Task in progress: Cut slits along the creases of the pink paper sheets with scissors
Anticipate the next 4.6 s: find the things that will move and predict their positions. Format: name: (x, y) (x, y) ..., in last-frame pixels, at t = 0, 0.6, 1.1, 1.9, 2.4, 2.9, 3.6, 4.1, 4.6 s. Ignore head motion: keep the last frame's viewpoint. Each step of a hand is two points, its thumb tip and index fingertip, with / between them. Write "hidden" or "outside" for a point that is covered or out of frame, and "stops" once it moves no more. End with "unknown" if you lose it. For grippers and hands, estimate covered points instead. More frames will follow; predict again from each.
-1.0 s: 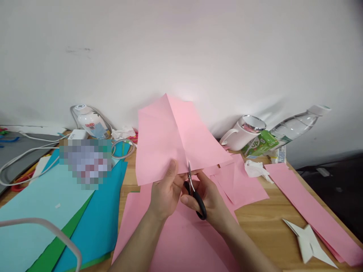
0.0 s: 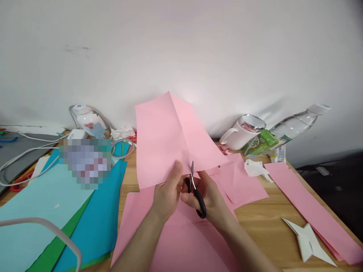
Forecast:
creased pink paper sheet: (177, 139) (177, 139) (177, 139) (181, 138) (180, 146) stops
right hand: (179, 199)/(186, 174) (178, 197)/(187, 176) (177, 196)/(186, 176) (176, 197)/(185, 177) (178, 198)/(190, 183) (178, 197)/(188, 182) stops

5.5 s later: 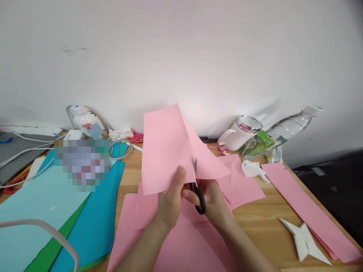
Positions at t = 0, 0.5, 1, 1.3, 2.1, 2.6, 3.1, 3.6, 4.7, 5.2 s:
creased pink paper sheet: (183, 146) (182, 145) (182, 145) (183, 146) (184, 143) (187, 142) stops
left hand: (181, 165)/(177, 150) (180, 167)/(179, 152) (183, 167)/(192, 178) (182, 168)/(193, 186) (179, 167)/(180, 155) (180, 167)/(182, 155) (181, 166)/(181, 155) (180, 167)/(183, 157) (181, 167)/(184, 157) (181, 168)/(186, 161)
right hand: (181, 194)/(178, 182) (179, 193)/(181, 190) (178, 193)/(184, 188) (178, 193)/(185, 189) (182, 190)/(180, 172) (189, 190)/(182, 161) (189, 189)/(183, 160) (186, 186)/(183, 166) (192, 192)/(185, 162) (188, 190)/(184, 174)

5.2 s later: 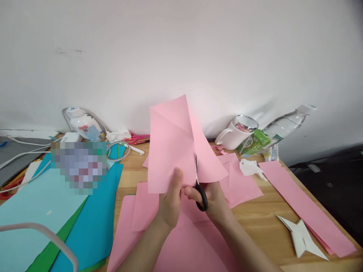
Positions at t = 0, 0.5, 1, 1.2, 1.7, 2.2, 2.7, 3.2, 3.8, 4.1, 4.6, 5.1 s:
creased pink paper sheet: (187, 142) (186, 142) (194, 134) (194, 137) (151, 150) (151, 157) (172, 178) (181, 160) (167, 144) (172, 145) (174, 146) (180, 148)
black-handled scissors: (198, 184) (198, 184) (207, 177) (206, 177) (189, 190) (202, 208) (198, 168) (234, 155) (193, 186) (197, 188) (196, 185) (202, 188)
left hand: (179, 169)/(184, 161) (182, 168)/(191, 181) unknown
right hand: (186, 191)/(182, 174) (182, 190)/(184, 181) (190, 178)/(197, 180) (190, 181)/(195, 170) (182, 204)/(185, 198) (206, 235)/(192, 216) (195, 177)/(189, 166) (218, 160)/(228, 151) (189, 200)/(183, 188) (189, 200)/(185, 196) (190, 193)/(178, 174) (195, 206)/(187, 191)

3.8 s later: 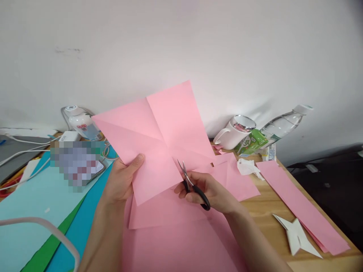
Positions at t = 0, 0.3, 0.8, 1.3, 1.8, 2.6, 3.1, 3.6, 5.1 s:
creased pink paper sheet: (164, 144) (170, 144) (172, 145) (177, 148) (182, 149) (183, 149) (183, 150) stops
black-handled scissors: (190, 185) (193, 187) (192, 184) (198, 187) (199, 184) stops
left hand: (146, 154)/(143, 143) (150, 154)/(145, 141) (153, 157)/(150, 145) (159, 159)/(157, 153) (162, 160)/(160, 151) (163, 162)/(162, 153) (163, 162)/(163, 151) (164, 162)/(163, 152) (163, 163)/(163, 160)
right hand: (186, 199)/(180, 186) (185, 199)/(181, 194) (186, 192)/(175, 173) (191, 204)/(184, 190) (186, 204)/(186, 187) (187, 208)/(189, 188) (185, 203)/(191, 189) (185, 200)/(190, 190) (183, 202)/(183, 185)

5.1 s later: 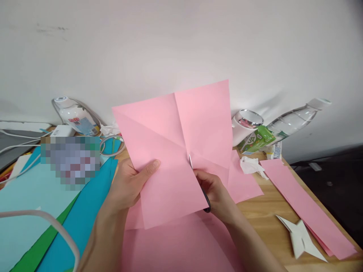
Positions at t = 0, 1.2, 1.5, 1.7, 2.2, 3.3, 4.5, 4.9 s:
creased pink paper sheet: (183, 150) (176, 155) (178, 154) (175, 154) (158, 148) (181, 172) (178, 152) (185, 155)
black-handled scissors: (199, 184) (199, 184) (199, 184) (199, 184) (204, 189) (238, 162) (200, 195) (194, 169)
left hand: (160, 162)/(161, 158) (162, 164)/(163, 160) (161, 163)/(163, 159) (160, 162)/(161, 158) (147, 154)/(146, 151) (155, 165)/(158, 163) (150, 154)/(148, 151) (156, 157)/(155, 156)
right hand: (182, 204)/(182, 186) (182, 200)/(186, 189) (182, 200)/(185, 189) (182, 201)/(186, 189) (198, 206)/(200, 197) (215, 162)/(218, 152) (186, 218)/(182, 204) (183, 207)/(176, 188)

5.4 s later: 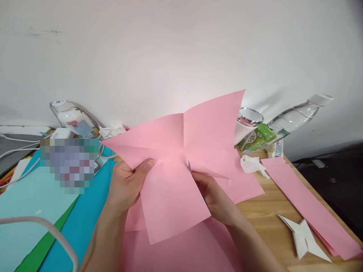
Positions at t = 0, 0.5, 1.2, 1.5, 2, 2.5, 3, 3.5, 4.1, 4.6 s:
creased pink paper sheet: (183, 156) (184, 156) (183, 156) (183, 156) (183, 156) (186, 158) (186, 158) (189, 161) stops
left hand: (152, 159)/(152, 160) (152, 160)/(153, 157) (152, 159)/(153, 156) (152, 160)/(154, 156) (152, 160)/(154, 157) (153, 164)/(154, 162) (153, 163)/(154, 162) (156, 164)/(159, 165) stops
right hand: (180, 208)/(175, 187) (180, 212)/(178, 193) (179, 210)/(179, 195) (179, 210)/(180, 196) (178, 208)/(182, 198) (179, 206)/(182, 196) (180, 208)/(185, 199) (180, 204)/(186, 194) (179, 204)/(190, 194) (179, 205)/(193, 196)

